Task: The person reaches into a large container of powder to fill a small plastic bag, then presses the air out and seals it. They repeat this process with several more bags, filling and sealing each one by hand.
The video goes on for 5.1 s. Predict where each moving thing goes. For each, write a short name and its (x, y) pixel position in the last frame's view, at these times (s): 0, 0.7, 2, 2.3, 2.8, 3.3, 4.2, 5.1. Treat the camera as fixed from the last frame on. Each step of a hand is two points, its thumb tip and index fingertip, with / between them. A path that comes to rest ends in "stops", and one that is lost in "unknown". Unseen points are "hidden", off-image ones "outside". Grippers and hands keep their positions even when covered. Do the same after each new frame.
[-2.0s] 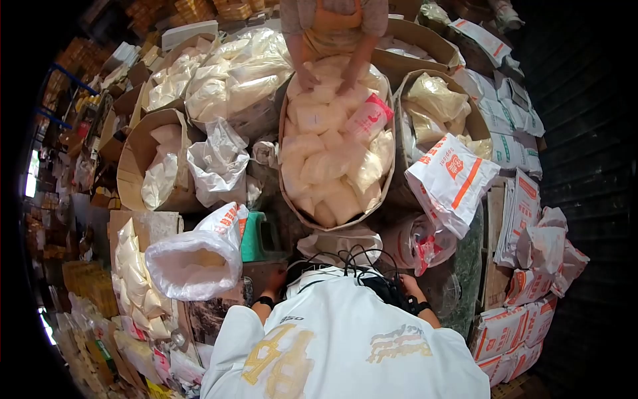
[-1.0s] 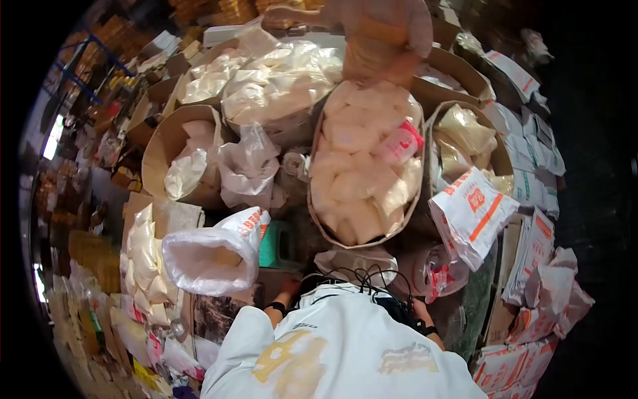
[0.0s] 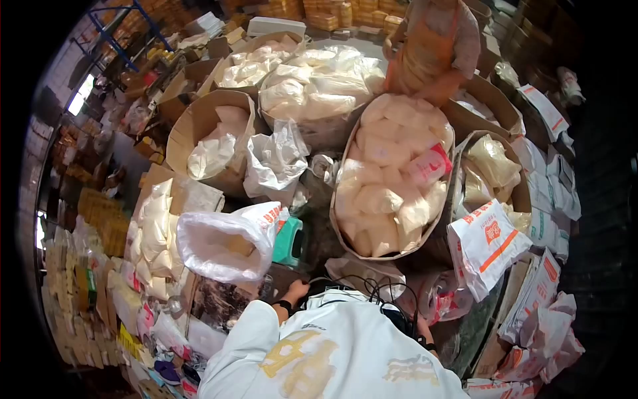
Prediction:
pack of clear bags with pink label: (429, 166) (429, 166) (429, 166) (429, 166) (429, 166) (434, 160) (424, 178) (425, 182)
small packet of cream powder: (381, 233) (381, 233) (381, 233) (379, 229) (376, 208) stops
left hand: (310, 285)/(307, 284) (311, 285)/(309, 285) (341, 222)/(339, 210) (369, 208)/(375, 183) (372, 205)/(384, 193) stops
right hand: (413, 312)/(412, 315) (426, 300)/(424, 301) (383, 205)/(387, 186) (391, 204)/(391, 205) (410, 179)/(421, 170) (437, 164)/(439, 160) (431, 186)/(430, 191) (469, 174)/(465, 179)

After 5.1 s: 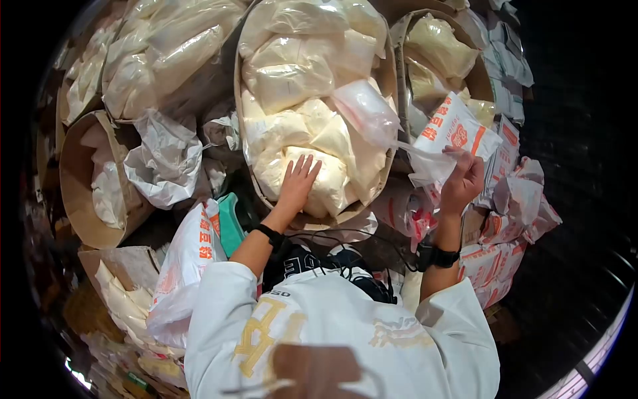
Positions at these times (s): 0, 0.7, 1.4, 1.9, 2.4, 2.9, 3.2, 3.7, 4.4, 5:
clear zip bag: (429, 163) (360, 211) (333, 231) (343, 234) (367, 251) (367, 249) (363, 255) (361, 255) (351, 244) (354, 251)
left hand: (305, 182)/(321, 161) (334, 200)/(338, 206) (285, 205)/(292, 207) (312, 225)/(297, 219) (363, 247)/(365, 240) (364, 238)/(365, 238) (358, 241)/(361, 242) (358, 242)/(359, 242) (348, 238)/(345, 233) (354, 245)/(350, 240)
right hand: (465, 153)/(456, 156) (414, 164)/(402, 164) (361, 252)/(352, 247) (362, 235)/(359, 237) (368, 238)/(364, 238) (370, 230)/(367, 233) (367, 237)/(366, 238) (365, 241)/(364, 238) (357, 235)/(353, 240) (356, 238)/(357, 241)

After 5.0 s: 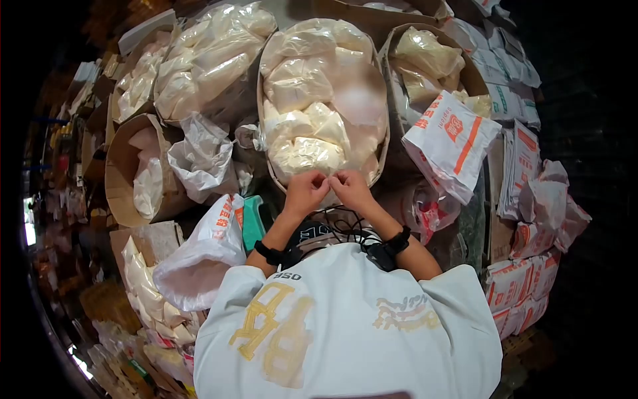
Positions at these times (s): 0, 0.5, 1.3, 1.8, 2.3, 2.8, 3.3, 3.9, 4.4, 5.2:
clear zip bag: (330, 192) (337, 189) (347, 194) (368, 180) (331, 190) (297, 202) (240, 199) (248, 164) (320, 136) (323, 151)
small packet of cream powder: (317, 159) (317, 159) (317, 159) (317, 159) (317, 159) (317, 159) (315, 159) (326, 152) (329, 176) (332, 196)
left hand: (327, 182)/(325, 179) (334, 178)/(330, 176) (342, 183)/(340, 180) (329, 166)/(325, 166) (318, 185)/(313, 185) (287, 192)/(281, 191) (230, 204)/(223, 199) (234, 167)/(229, 164) (312, 145)/(310, 135) (310, 166)/(315, 154)
right hand: (331, 178)/(334, 186) (337, 179)/(341, 189) (348, 178)/(346, 192) (357, 198)/(362, 203) (339, 198)/(345, 198) (305, 195)/(297, 181) (313, 164)/(305, 139) (327, 149)/(322, 152) (330, 164)/(323, 171) (327, 180)/(326, 178)

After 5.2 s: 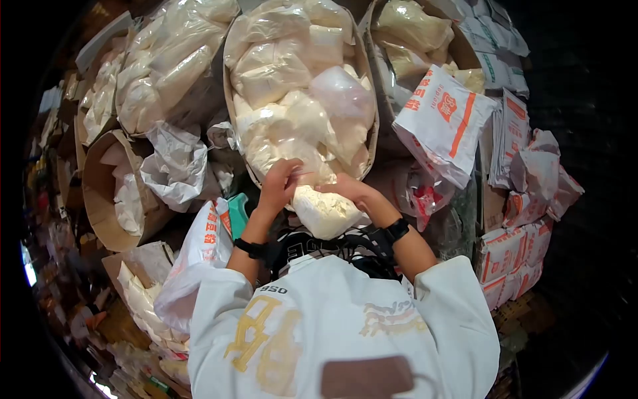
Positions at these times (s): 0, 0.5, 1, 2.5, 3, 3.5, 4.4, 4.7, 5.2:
clear zip bag: (309, 158) (306, 153) (300, 149) (311, 143) (310, 149) (304, 155) (309, 144) (311, 145) (305, 140)
small packet of cream powder: (325, 209) (318, 215) (318, 205) (309, 208) (308, 214) (309, 215) (312, 209) (312, 209) (303, 200)
left hand: (296, 178)/(300, 165) (292, 178)/(297, 163) (297, 174)/(315, 176) (287, 185)/(305, 181) (292, 194)/(312, 190) (292, 193)/(317, 189) (311, 185)/(319, 180) (312, 182)/(312, 171) (293, 175)/(310, 177)
right hand: (317, 192)/(315, 186) (313, 192)/(317, 163) (308, 186)/(316, 163) (347, 173)/(337, 165) (333, 185)/(328, 180) (336, 179)/(338, 174) (323, 170)/(326, 163) (310, 183)/(314, 174) (327, 162)/(319, 162)

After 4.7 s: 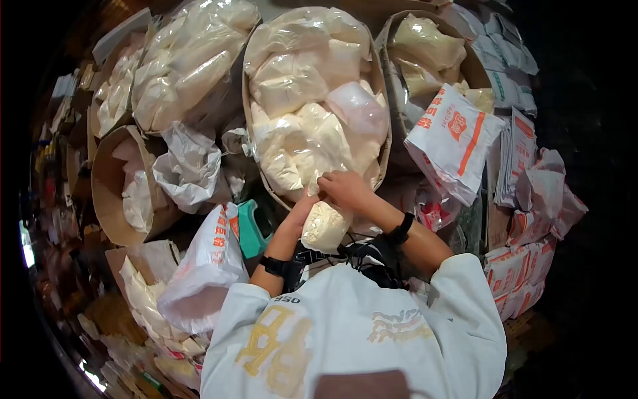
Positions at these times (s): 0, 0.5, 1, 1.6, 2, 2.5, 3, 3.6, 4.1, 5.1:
clear zip bag: (327, 158) (322, 153) (322, 160) (323, 174) (322, 179) (315, 174) (316, 175) (318, 177) (319, 189) (321, 189)
small packet of cream powder: (325, 219) (316, 210) (323, 208) (323, 216) (323, 219) (310, 210) (321, 202) (325, 204) (322, 206) (325, 199)
left hand: (327, 193)/(327, 183) (308, 185)/(325, 189) (303, 188)/(304, 182) (308, 205)/(313, 202) (302, 207)/(303, 211) (288, 190)/(287, 191) (301, 194)/(301, 195) (307, 189)/(306, 193) (307, 209)/(304, 211) (305, 197)/(299, 190)
right hand: (325, 195)/(329, 186) (342, 175)/(334, 175) (337, 179)/(338, 177) (339, 194)/(342, 194) (338, 197)/(340, 194) (325, 194)/(323, 201) (333, 187)/(335, 192) (341, 205)/(342, 204) (334, 206)/(336, 209) (339, 202)/(335, 195)

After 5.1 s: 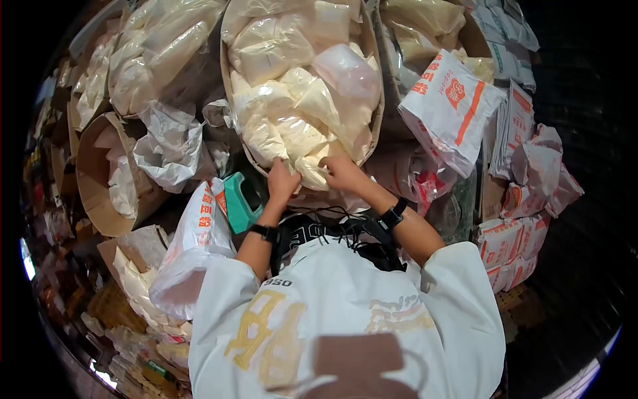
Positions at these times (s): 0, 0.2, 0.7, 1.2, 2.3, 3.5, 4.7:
clear zip bag: (307, 160) (315, 156) (308, 154) (316, 154) (324, 157) (307, 163) (315, 158)
small packet of cream powder: (312, 171) (320, 167) (314, 162) (320, 161) (327, 164) (312, 172) (319, 165)
left hand: (290, 169)/(284, 162) (298, 160)/(296, 156) (300, 171)/(295, 161) (294, 168)/(295, 165) (305, 172)/(307, 156) (296, 171)/(293, 170) (304, 168)/(303, 166)
right hand: (328, 174)/(323, 166) (342, 162)/(342, 156) (326, 151)/(323, 146) (346, 155)/(345, 148) (351, 160)/(352, 152) (315, 171)/(321, 152) (336, 162)/(339, 159)

